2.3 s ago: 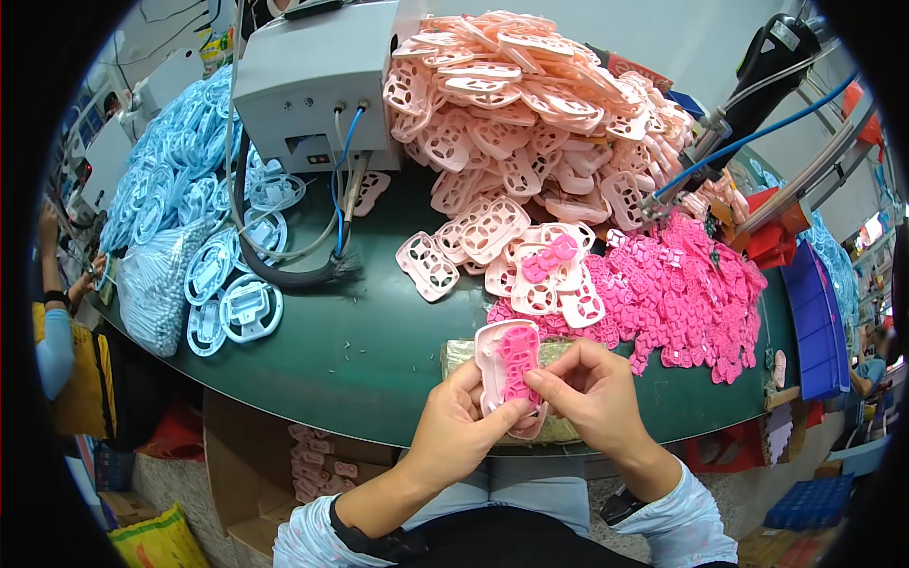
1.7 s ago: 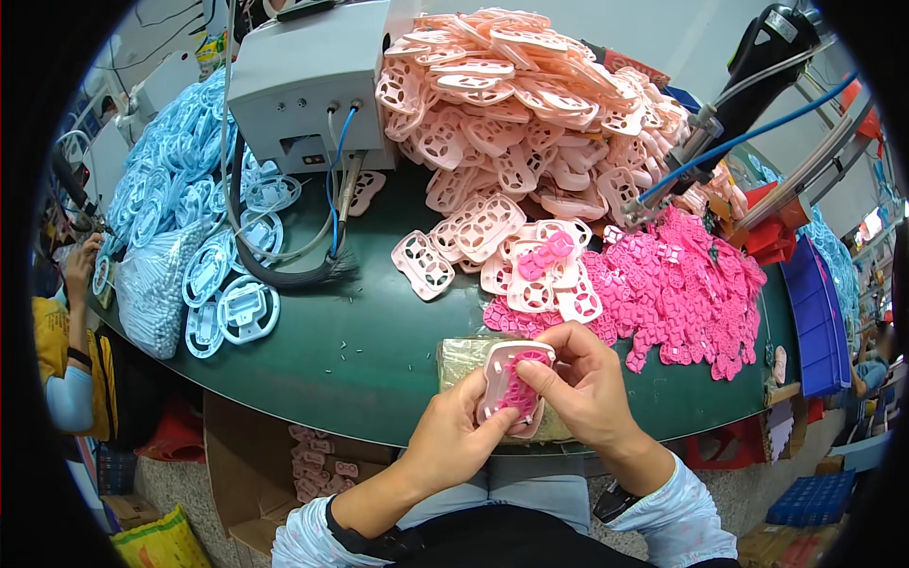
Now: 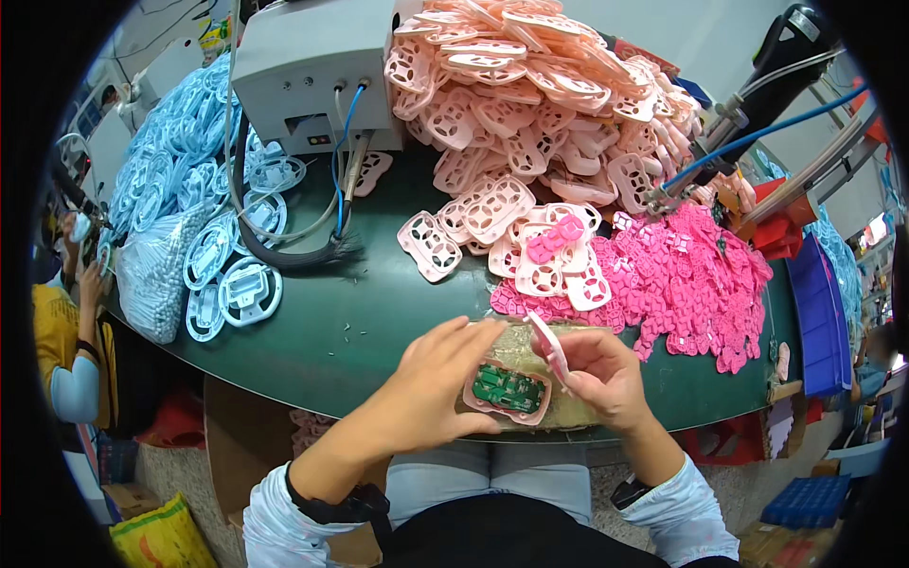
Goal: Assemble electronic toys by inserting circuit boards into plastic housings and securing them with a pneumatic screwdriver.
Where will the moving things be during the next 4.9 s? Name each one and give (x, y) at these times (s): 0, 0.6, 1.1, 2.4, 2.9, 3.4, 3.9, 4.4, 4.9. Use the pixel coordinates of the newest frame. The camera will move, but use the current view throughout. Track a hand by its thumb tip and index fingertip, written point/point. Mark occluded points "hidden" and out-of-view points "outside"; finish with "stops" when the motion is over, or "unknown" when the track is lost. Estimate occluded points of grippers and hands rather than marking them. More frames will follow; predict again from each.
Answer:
pale pink perforated front cover: (548, 351) (521, 386) (499, 375) (450, 370) (500, 388) (500, 374) (518, 375) (516, 397) (521, 387)
hot pink button pad: (544, 346) (523, 379) (505, 370) (450, 371) (477, 369) (499, 367) hidden hidden hidden
pale pink back housing with circuit board: (507, 392) (488, 383) (480, 375) (449, 348) (497, 380) (503, 386) (518, 371) (516, 390) (520, 384)
black pneumatic screwdriver with blue hose: (747, 114) (747, 114) (747, 114) (747, 114) (747, 114) (747, 114) (747, 114) (749, 117) (658, 394)
left hand: (500, 411)/(506, 337) (514, 429)/(494, 337) (514, 417)/(489, 325) (450, 385)/(433, 321) (506, 416)/(497, 367) (489, 380)/(478, 351) (501, 389)/(508, 357) (511, 414)/(520, 358) (538, 450)/(531, 366)
right hand: (558, 381)/(553, 342) (530, 423)/(531, 367) (508, 418)/(510, 355) (497, 380)/(495, 346) (567, 290)/(517, 350) (533, 403)/(531, 373) (524, 390)/(521, 357) (769, 113)/(758, 91) (828, 391)/(809, 396)

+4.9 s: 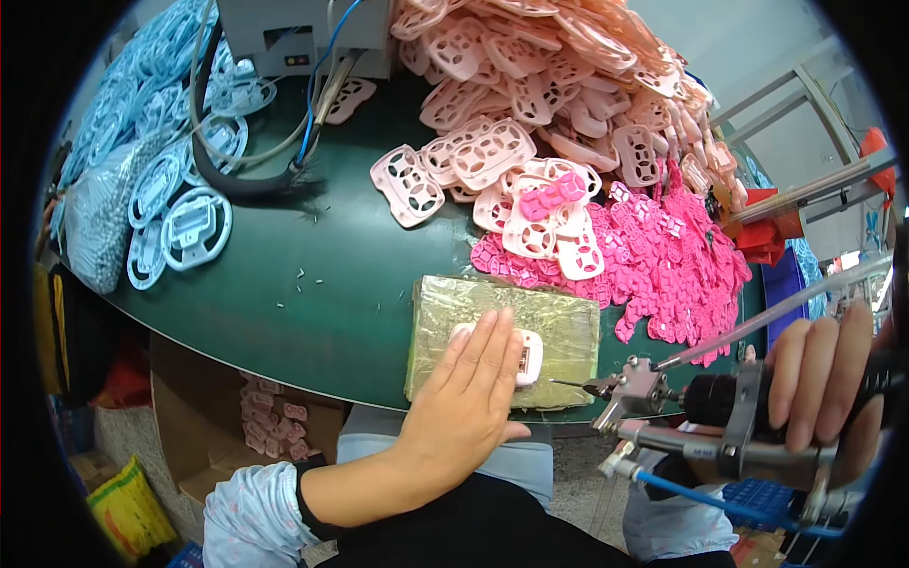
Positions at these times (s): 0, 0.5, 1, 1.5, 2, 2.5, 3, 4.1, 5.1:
black pneumatic screwdriver with blue hose: (739, 402) (672, 406) (730, 372) (657, 327) (685, 359) (594, 322) (635, 451) (815, 262) (789, 124)
left hand: (513, 430)/(515, 337) (505, 431)/(518, 338) (501, 403)/(513, 339) (504, 397)/(515, 339) (538, 414)/(544, 364) (544, 412)/(546, 370) (547, 403)/(555, 346) (353, 427)/(354, 273) (384, 328)/(386, 279)
right hand: (860, 410)/(834, 411) (807, 428)/(833, 358) unknown

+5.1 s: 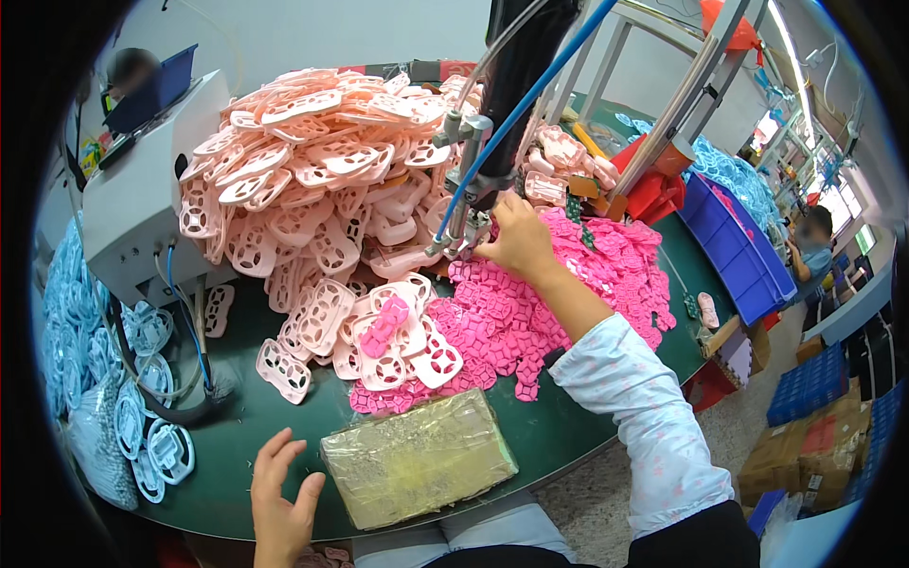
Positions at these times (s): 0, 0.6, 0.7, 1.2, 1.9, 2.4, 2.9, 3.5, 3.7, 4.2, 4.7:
pale pink back housing: hidden hidden hidden hidden (382, 474) (344, 461) (408, 483) (403, 487) (410, 491) (415, 488) (419, 488)
green circuit board with brown back: hidden hidden hidden hidden (452, 527) (456, 472) (448, 430) (397, 430) (400, 469) (421, 525) (424, 520)
left hand: (318, 481)/(303, 446) (316, 486)/(306, 459) (324, 485)/(314, 459) (314, 498)/(305, 474) (379, 468)/(353, 409) (330, 458)/(316, 427) (411, 487)/(378, 453) (387, 453)/(387, 449) (369, 479)/(364, 467) (392, 515)/(410, 500) (398, 512)/(408, 502)
right hand: (476, 236)/(491, 224) (517, 211)/(525, 209) (497, 208)/(504, 194) (576, 185)/(571, 185) (448, 454)/(401, 391) (456, 509)/(435, 433) (470, 416)/(473, 416) (422, 469)/(419, 459) (438, 487)/(429, 481) (455, 504)/(444, 499) (459, 497)/(453, 492)

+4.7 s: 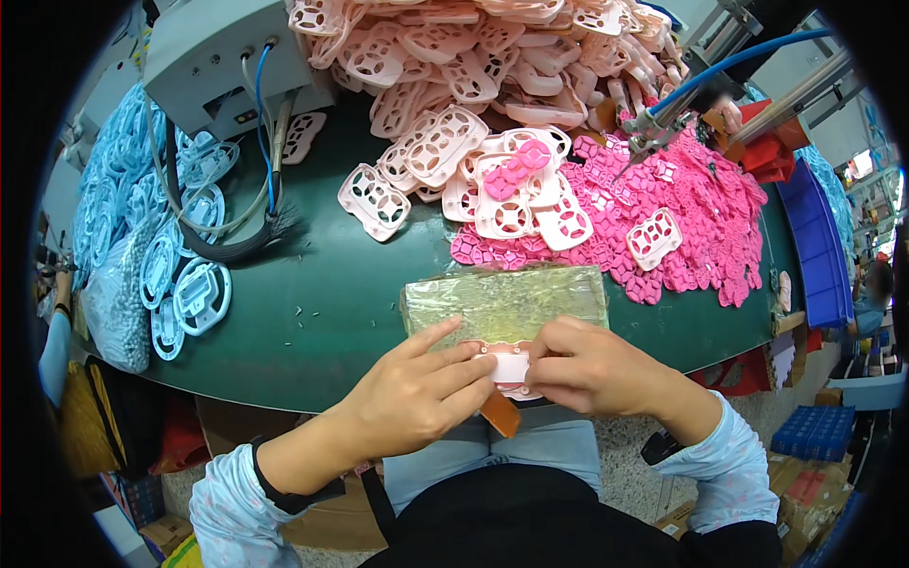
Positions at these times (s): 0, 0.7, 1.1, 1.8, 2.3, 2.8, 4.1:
green circuit board with brown back: (498, 412) (515, 407) (515, 408) (524, 408) (512, 405) (495, 370) (506, 364)
left hand: (469, 397)/(487, 386) (481, 404)/(495, 389) (474, 415)/(501, 392) (487, 420)/(515, 396) (476, 411)/(514, 383) (479, 415)/(498, 384) (482, 410)/(491, 389)
right hand: (540, 392)/(539, 383) (549, 412)/(541, 390) (552, 406)/(543, 385) (554, 419)/(548, 407) (538, 435)/(539, 403) (533, 380)/(521, 359) (539, 398)/(519, 384)

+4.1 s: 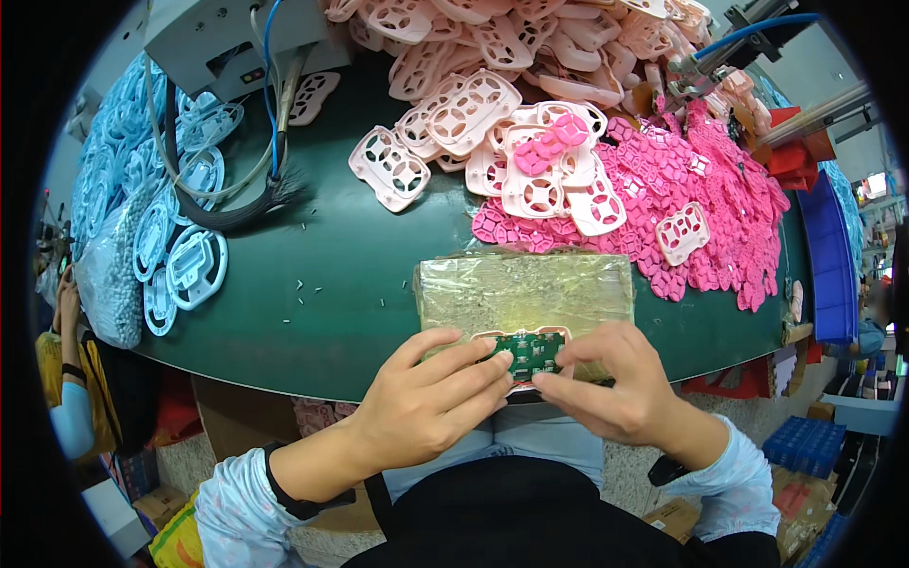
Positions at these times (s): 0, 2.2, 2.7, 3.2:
black pneumatic screwdriver with blue hose: (753, 21) hidden hidden (817, 135)
left hand: (495, 403)/(507, 381) (521, 394)/(523, 361) (521, 389)/(521, 363) (503, 408)/(519, 363)

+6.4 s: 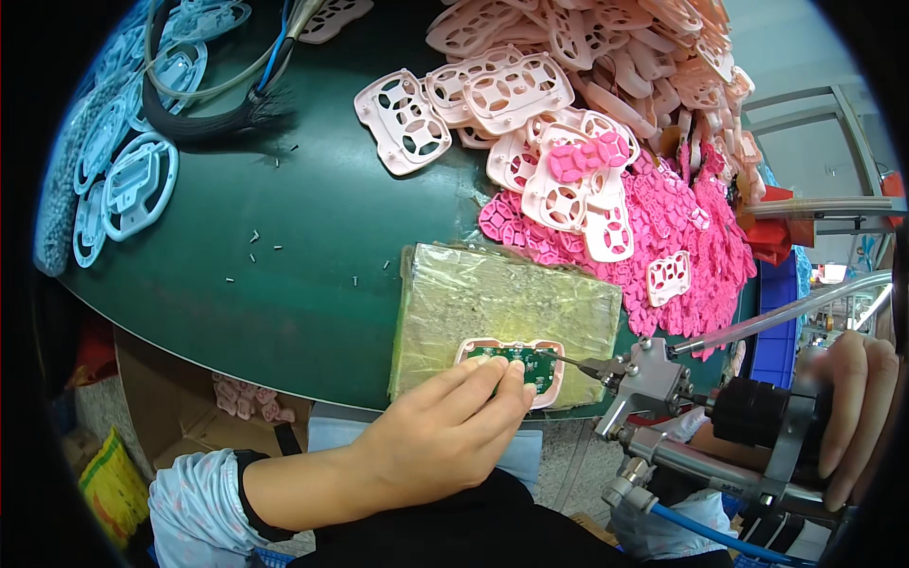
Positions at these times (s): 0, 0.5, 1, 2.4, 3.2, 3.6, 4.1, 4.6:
black pneumatic screwdriver with blue hose: (753, 415) (732, 449) (701, 492) (869, 190) (817, 113) stops
pale pink back housing: (510, 372) (506, 371) (502, 365) (549, 395) (549, 395) (549, 395) hidden hidden
green circuit board with brown back: (511, 369) (508, 365) (506, 357) (538, 377) (538, 377) hidden hidden hidden
pale pink perforated front cover: (402, 122) (402, 122) (402, 122) (369, 120) (414, 291) (505, 338) (539, 400) (534, 373)
hot pink button pad: hidden hidden hidden hidden hidden hidden (648, 449) (549, 387)
left hand: (493, 425)/(523, 394) (507, 415)/(517, 385) (528, 412)/(515, 383) (373, 110)/(358, 77) (406, 261)/(423, 241) (477, 273)/(511, 284) (556, 409)/(573, 347) (536, 402)/(555, 349)

